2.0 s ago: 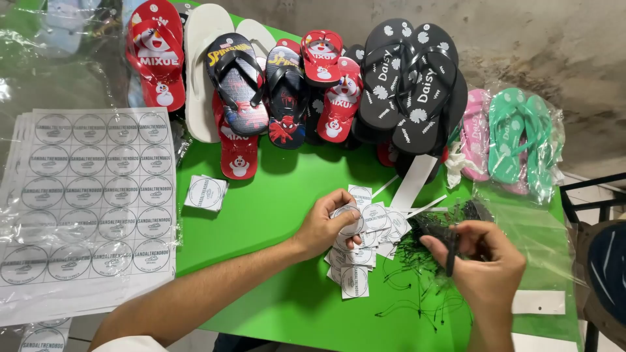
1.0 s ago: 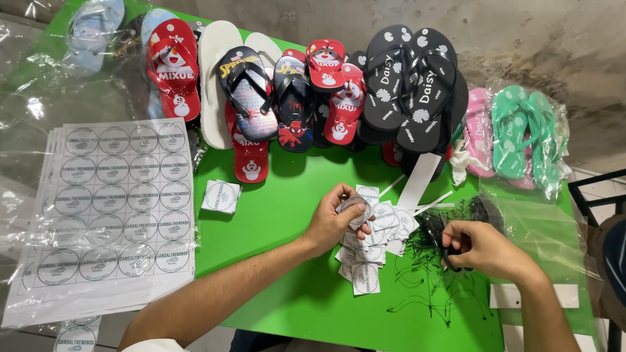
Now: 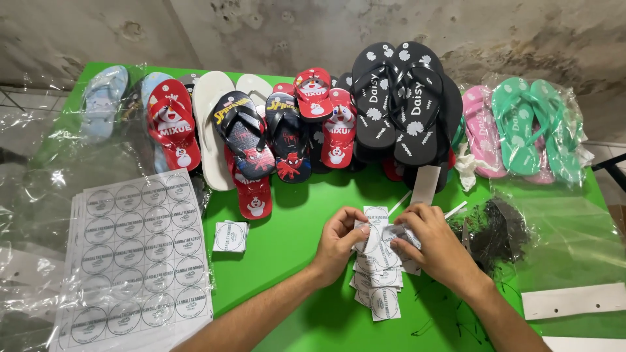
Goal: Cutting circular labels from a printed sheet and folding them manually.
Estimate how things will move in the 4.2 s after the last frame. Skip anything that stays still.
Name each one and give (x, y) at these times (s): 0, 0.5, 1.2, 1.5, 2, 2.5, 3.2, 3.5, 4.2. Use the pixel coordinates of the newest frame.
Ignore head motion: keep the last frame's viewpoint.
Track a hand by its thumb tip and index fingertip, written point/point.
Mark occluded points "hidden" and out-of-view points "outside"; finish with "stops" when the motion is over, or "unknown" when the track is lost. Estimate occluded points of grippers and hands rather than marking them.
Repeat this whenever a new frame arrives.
small bunch of cut paper labels: (363, 233) (372, 221) (374, 220) (379, 224) (381, 234) (382, 240) (356, 223) (354, 221) (366, 231)
square paper label with round logo: (402, 236) (420, 214) (406, 222) (419, 218) (403, 231) hidden hidden hidden hidden
square paper label with round logo: hidden hidden hidden hidden hidden hidden (401, 248) (388, 248) (371, 233)
left hand: (368, 229)/(365, 220) (362, 222)/(360, 206) (371, 225)/(369, 215) (376, 230)/(383, 226) (379, 235)/(387, 235) (384, 241)/(379, 241) (359, 223)/(374, 207) (352, 209)/(373, 210) (358, 217)/(383, 222)
right hand: (395, 241)/(394, 225) (424, 219)/(425, 206) (405, 229)/(406, 224) (415, 225)/(406, 224) (403, 233)/(390, 218) (402, 235)/(392, 225) (384, 260)/(385, 241) (395, 251)/(393, 241) (388, 244)/(384, 229)

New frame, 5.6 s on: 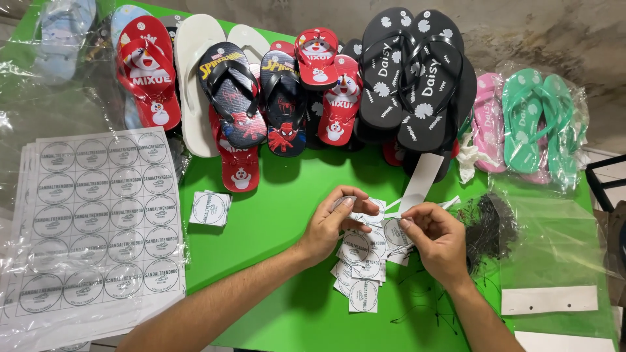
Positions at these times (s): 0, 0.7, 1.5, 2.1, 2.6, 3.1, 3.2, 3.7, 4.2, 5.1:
small bunch of cut paper labels: (342, 206) (352, 217) (373, 232) (368, 234) (344, 210) (340, 210) (340, 211) (341, 211) (339, 211) (364, 239)
square paper label with round logo: (396, 233) (378, 220) hidden hidden hidden hidden hidden hidden hidden hidden
long thin white paper strip: (393, 204) (393, 204) hidden hidden (328, 265) (360, 240) stops
left hand: (350, 198)/(366, 195) (357, 197)/(370, 212) (371, 225)/(392, 223) (371, 213)/(390, 210) (343, 186)/(354, 199) (338, 187)/(352, 200) (338, 187)/(352, 200) (339, 187)/(354, 201) (338, 186)/(354, 202) (369, 211)/(387, 209)
right hand: (403, 221)/(402, 215) (391, 236)/(398, 227) (364, 246)/(378, 225) (373, 245)/(371, 231) (364, 244)/(376, 231) (361, 259)/(364, 236) (360, 258)/(362, 229) (359, 258)/(363, 225) (374, 256)/(372, 249) (356, 252)/(369, 230)

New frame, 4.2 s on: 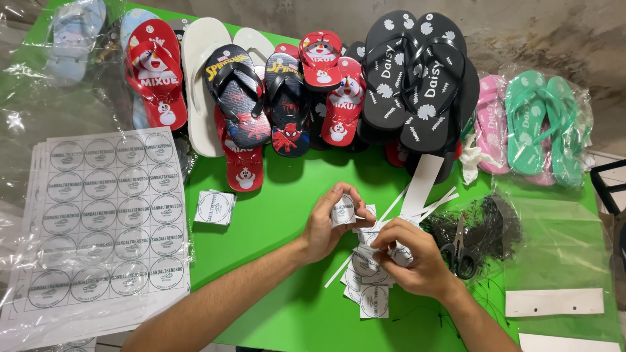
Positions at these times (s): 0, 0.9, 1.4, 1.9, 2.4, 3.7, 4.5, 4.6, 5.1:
small bunch of cut paper labels: (342, 210) (366, 238) (355, 214) (345, 208) (355, 218) (358, 216) (353, 211) (355, 214) (378, 234)
left hand: (341, 185)/(357, 201) (371, 209)/(390, 208) (363, 197)/(372, 197) (347, 186)/(356, 197) (365, 199)/(371, 210) (360, 196)/(374, 193) (357, 194)/(369, 201) (362, 200)/(373, 204) (384, 233)/(394, 235)
right hand: (376, 255)/(375, 248) (359, 251)/(371, 229) (384, 237)/(387, 230) (358, 268)/(371, 248) (376, 255)/(382, 243) (382, 238)/(387, 228) (370, 262)/(374, 258) (374, 260)/(377, 256) (383, 243)/(391, 236)

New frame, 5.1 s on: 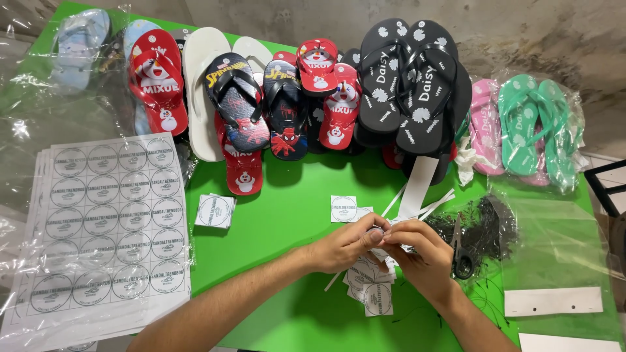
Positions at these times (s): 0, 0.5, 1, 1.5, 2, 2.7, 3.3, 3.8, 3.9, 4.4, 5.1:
small bunch of cut paper labels: (376, 235) (379, 241) (374, 245) (362, 219) (346, 209) (343, 208) (361, 225) (355, 221) (349, 218) (347, 214) (362, 233)
left hand: (380, 233)/(392, 236) (384, 236)/(392, 244) (378, 226)/(400, 228) (363, 206)/(377, 211) (339, 187)/(359, 204) (335, 185)/(357, 200) (355, 199)/(377, 208) (354, 196)/(373, 206) (347, 194)/(368, 204) (346, 191)/(367, 205) (367, 211)/(381, 224)
right hand: (381, 243)/(388, 237) (374, 238)/(381, 234) (357, 256)/(371, 236) (395, 232)/(392, 221) (365, 239)/(364, 208) (392, 221)/(390, 214) (380, 236)/(382, 230) (391, 232)/(384, 229) (394, 238)/(387, 233) (369, 256)/(375, 239) (390, 247)/(392, 246)

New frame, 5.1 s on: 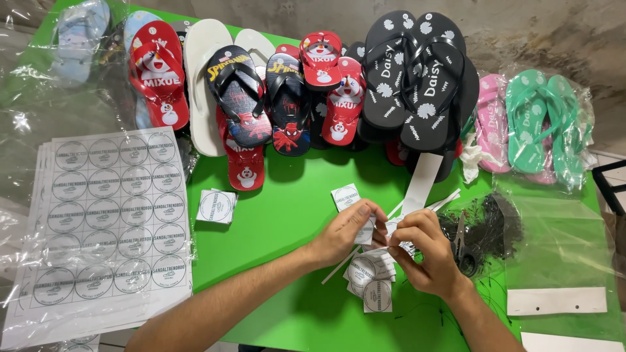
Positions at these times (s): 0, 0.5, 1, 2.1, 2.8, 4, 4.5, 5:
small bunch of cut paper labels: (364, 230) (373, 241) (373, 240) hidden (360, 234) (375, 232) (379, 236) (350, 212)
left hand: (370, 208)/(384, 221) (379, 225)/(393, 230) (378, 221)/(392, 218) (362, 211)/(331, 193) (377, 250)/(370, 226) (383, 232)/(393, 220) (380, 227)/(388, 215) (355, 195)/(365, 207)
right hand: (392, 244)/(395, 244) (374, 245)/(379, 232) (368, 250)/(373, 236) (372, 241)/(374, 234) (381, 240)/(382, 237) (375, 237)/(385, 232) (363, 250)/(371, 239) (381, 246)/(382, 240)

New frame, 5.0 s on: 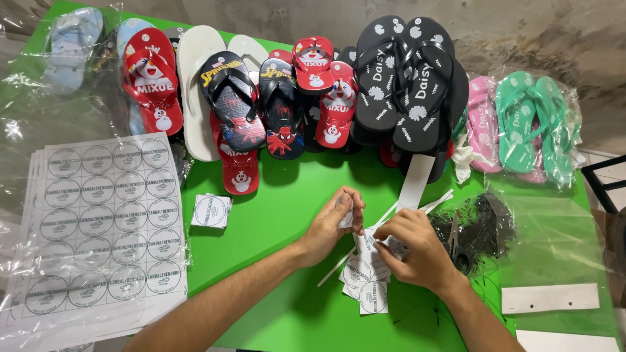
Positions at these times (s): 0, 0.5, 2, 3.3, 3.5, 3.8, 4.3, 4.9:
small bunch of cut paper labels: (345, 214) (344, 217) (377, 241) (341, 211) (342, 211) (349, 220) (370, 246) (378, 236)
left hand: (350, 196)/(360, 208) (349, 196)/(360, 208) (376, 234)/(392, 233) (333, 186)/(357, 198) (335, 187)/(357, 200) (346, 194)/(366, 210) (377, 230)/(384, 245) (373, 226)/(390, 220)
right hand: (377, 247)/(378, 241) (356, 273)/(356, 255) (368, 246)/(372, 240) (357, 317)/(354, 280) (357, 311)/(351, 276) (359, 275)/(354, 272) (380, 262)/(382, 257) (378, 237)/(384, 228)

